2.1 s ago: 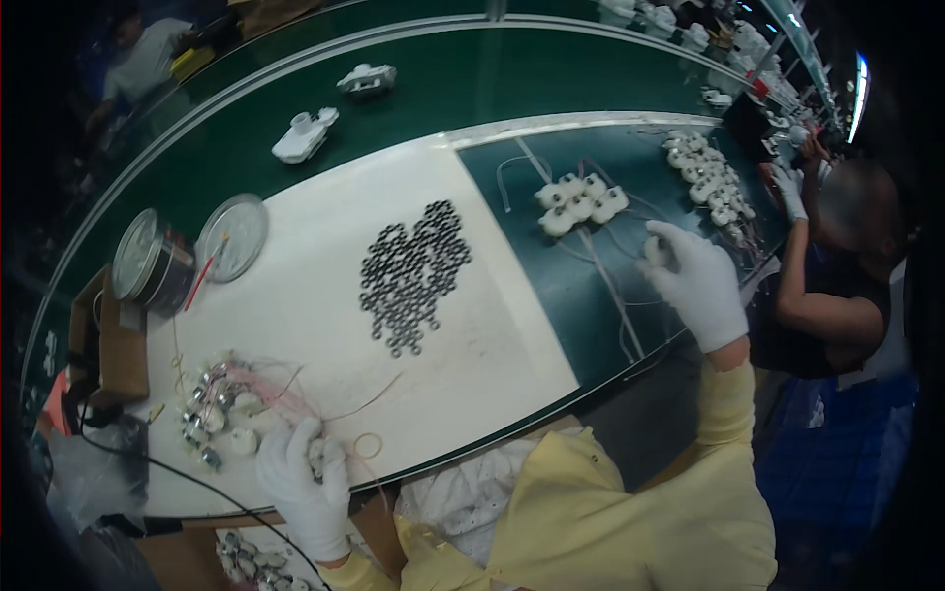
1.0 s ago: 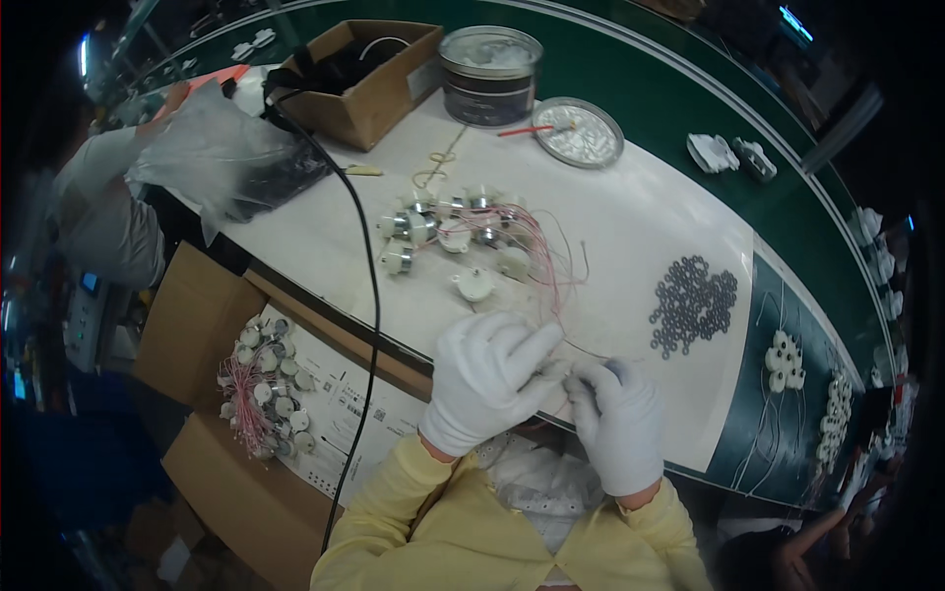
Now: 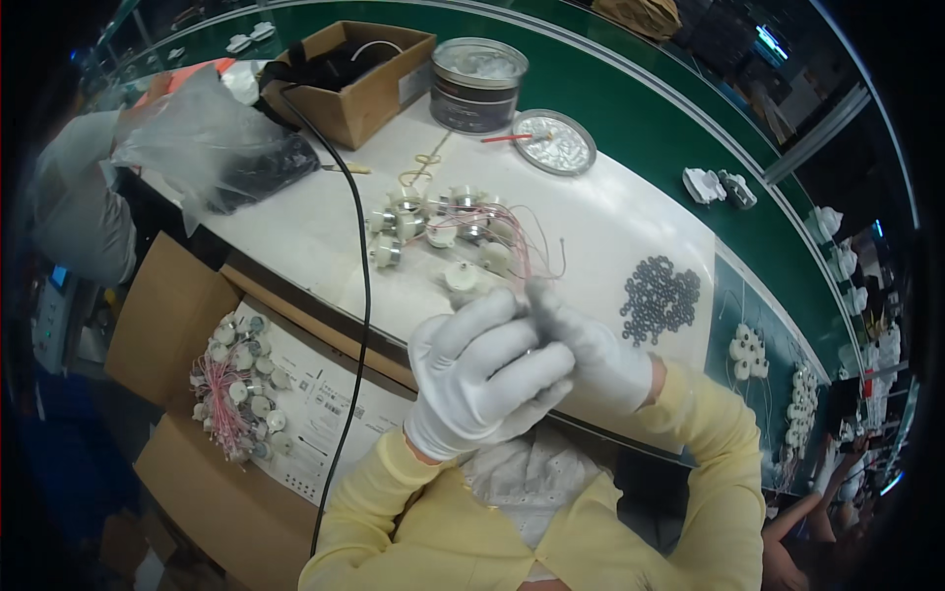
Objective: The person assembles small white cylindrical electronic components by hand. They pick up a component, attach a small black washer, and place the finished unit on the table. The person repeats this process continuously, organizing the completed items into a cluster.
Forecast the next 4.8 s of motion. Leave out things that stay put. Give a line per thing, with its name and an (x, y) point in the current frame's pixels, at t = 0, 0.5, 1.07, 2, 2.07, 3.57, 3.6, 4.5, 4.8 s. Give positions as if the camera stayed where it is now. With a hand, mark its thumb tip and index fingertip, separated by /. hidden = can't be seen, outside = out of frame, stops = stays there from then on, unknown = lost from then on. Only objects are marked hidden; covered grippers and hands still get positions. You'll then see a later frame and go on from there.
white cylindrical component with wires: hidden hidden hidden (590, 282) (593, 282) (671, 373) (672, 372) (658, 357) (666, 395)
white cylindrical component with wires: (462, 278) (462, 278) (462, 278) (462, 278) (462, 278) (464, 319) stops
left hand: (554, 366)/(556, 345) (344, 294)/(419, 197) (342, 340)/(496, 218) (645, 393)/(616, 391) (642, 387)/(619, 390) (479, 318)/(474, 288) (479, 319)/(474, 291) (478, 324)/(475, 305) (473, 325)/(469, 306)
right hand: (523, 276)/(468, 308) (550, 326)/(525, 280) (509, 394)/(470, 318) (629, 244)/(593, 230) (629, 248)/(596, 230) (668, 373)/(669, 358) (670, 372)/(669, 356) (655, 372)/(662, 347) (660, 408)/(668, 388)

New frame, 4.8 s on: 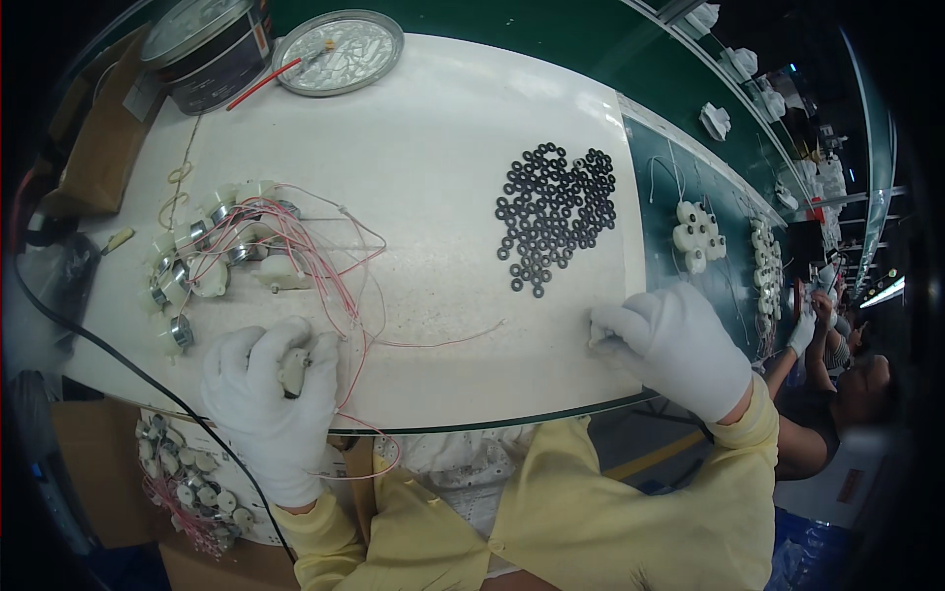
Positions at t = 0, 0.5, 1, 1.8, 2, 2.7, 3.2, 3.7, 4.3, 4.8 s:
white cylindrical component with wires: (605, 331) (625, 298) (647, 304) (707, 272) stops
white cylindrical component with wires: (295, 369) (287, 365) (275, 361) (386, 511) (494, 480) (702, 366) (703, 350) (699, 338) (688, 331) (659, 333)
left hand: (320, 345)/(297, 334) (307, 338)/(288, 329) (290, 334)/(274, 329) (370, 466)/(370, 449) (620, 470)/(647, 425) (390, 271)/(363, 218) (201, 203)/(188, 159) (185, 217)/(162, 223) (128, 162)/(119, 184) (326, 203)/(297, 200)
right hand: (601, 346)/(605, 320) (641, 292)/(640, 271) (641, 308)/(650, 275) (716, 307)/(719, 284) (699, 341)/(625, 309) (723, 320)/(689, 392) (729, 315)/(727, 348) (719, 308)/(718, 321) (707, 301)/(703, 322) (669, 309)/(657, 286)

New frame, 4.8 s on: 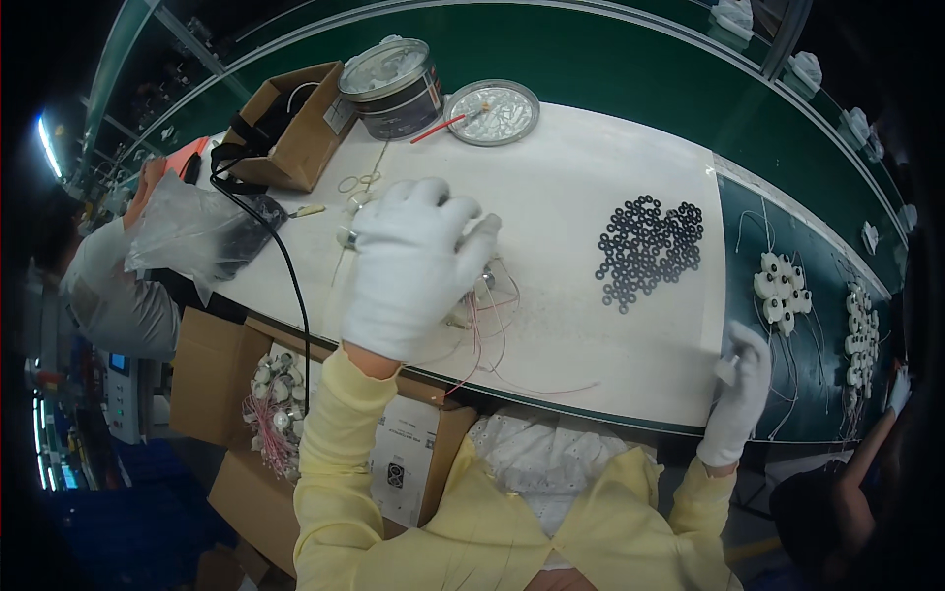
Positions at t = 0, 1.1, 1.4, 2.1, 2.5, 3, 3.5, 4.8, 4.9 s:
white cylindrical component with wires: (729, 371) (682, 328) (680, 332) (652, 310) (637, 308) (657, 331) (667, 332) (669, 320) (674, 324)
left hand: (476, 217)/(456, 212) (553, 391)/(551, 348) (548, 376)/(541, 336) (552, 377)/(542, 337) (551, 379)/(543, 338) (550, 378)/(542, 339) (547, 375)/(541, 336) stops
right hand: (741, 349)/(732, 327) (676, 343)/(687, 311) (684, 358)/(679, 311) (661, 323)/(642, 297) (656, 319)/(632, 298) (680, 332)/(662, 323) (672, 344)/(661, 321) (688, 323)/(664, 311) (701, 327)/(676, 308)

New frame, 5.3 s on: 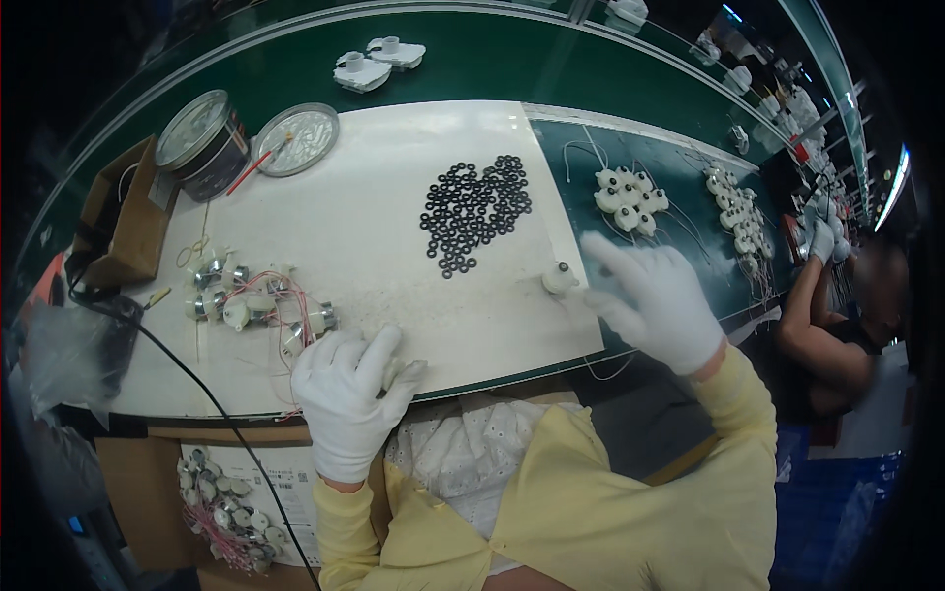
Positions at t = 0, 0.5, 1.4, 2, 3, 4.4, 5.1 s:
white cylindrical component with wires: (560, 279) (665, 245) (661, 224) stops
white cylindrical component with wires: (391, 371) (380, 378) (384, 392) (572, 344) (544, 272) (506, 246) (523, 272)
left hand: (410, 368)/(391, 333) (405, 369)/(381, 337) (402, 380)/(386, 348) (421, 353)/(400, 298) (381, 339)/(370, 300) (305, 363)/(271, 326) (328, 353)/(301, 311)
right hand: (582, 305)/(581, 266) (646, 255)/(657, 225) (685, 253)/(699, 216) (535, 405)/(525, 289) (536, 273)/(533, 257) (516, 247)/(492, 230) (543, 272)/(529, 264)

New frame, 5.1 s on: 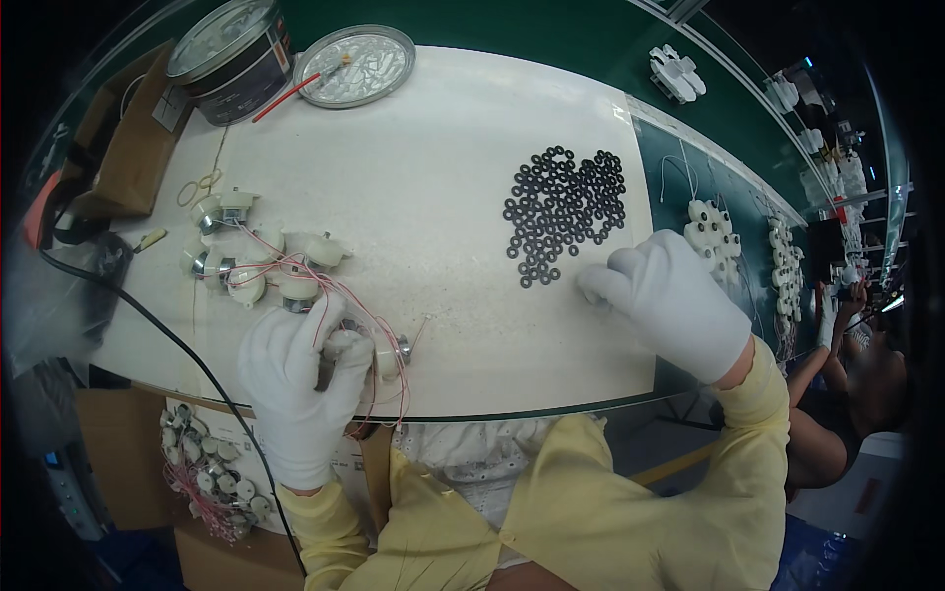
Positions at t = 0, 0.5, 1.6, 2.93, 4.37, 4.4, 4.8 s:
white cylindrical component with wires: (595, 288) (634, 296) (760, 296) hidden hidden hidden hidden
white cylindrical component with wires: (341, 347) (337, 346) (310, 338) (265, 373) (594, 268) (592, 268) (580, 268)
white cylindrical component with wires: (393, 355) (393, 355) (393, 355) (393, 355) (428, 343) (430, 344) (446, 351)
left hand: (359, 340)/(336, 294) (355, 337)/(336, 292) (318, 332)/(305, 299) (278, 358)/(242, 324) (402, 350)/(385, 318) (408, 351)/(390, 320) (450, 359)/(421, 322)
right hand: (618, 296)/(607, 284) (655, 347)/(639, 330) (743, 306)/(757, 274) (744, 219)/(737, 178) (589, 263)/(577, 248) (588, 263)/(576, 247) (577, 275)/(569, 247)

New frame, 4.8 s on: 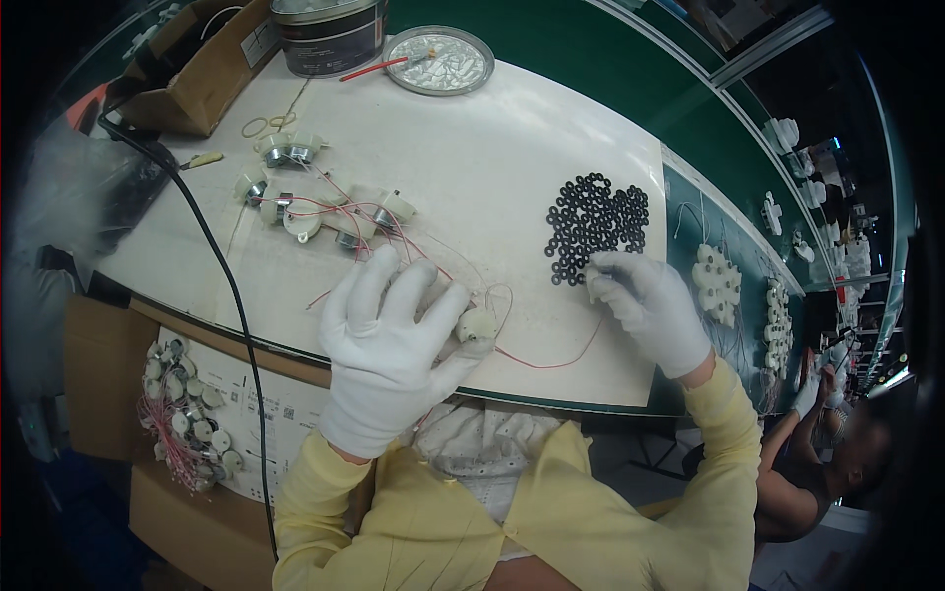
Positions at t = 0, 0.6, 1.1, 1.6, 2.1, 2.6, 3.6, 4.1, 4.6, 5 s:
white cylindrical component with wires: (600, 282) (603, 326) (627, 318) (642, 322) (748, 330) (727, 304) hidden hidden hidden hidden
white cylindrical component with wires: (474, 328) (475, 333) (466, 328) (442, 325) (433, 319) (446, 336) (613, 309) (611, 305) (609, 301) (597, 288)
left hand: (472, 340)/(455, 297) (470, 339)/(457, 300) (467, 340)/(452, 294) (448, 330)/(438, 288) (435, 328)/(432, 286) (444, 343)/(450, 303) (407, 211)/(389, 166) (475, 274)/(476, 242) (472, 283)/(467, 240) (474, 286)/(469, 244)
right hand: (596, 288)/(592, 262) (597, 339)/(602, 316) (646, 317)/(645, 306) (629, 326)/(643, 312) (743, 335)/(741, 315) (727, 321)/(729, 288) (587, 336)/(600, 296) (643, 377)/(651, 345) (613, 308)/(605, 285) (597, 292)/(590, 267)

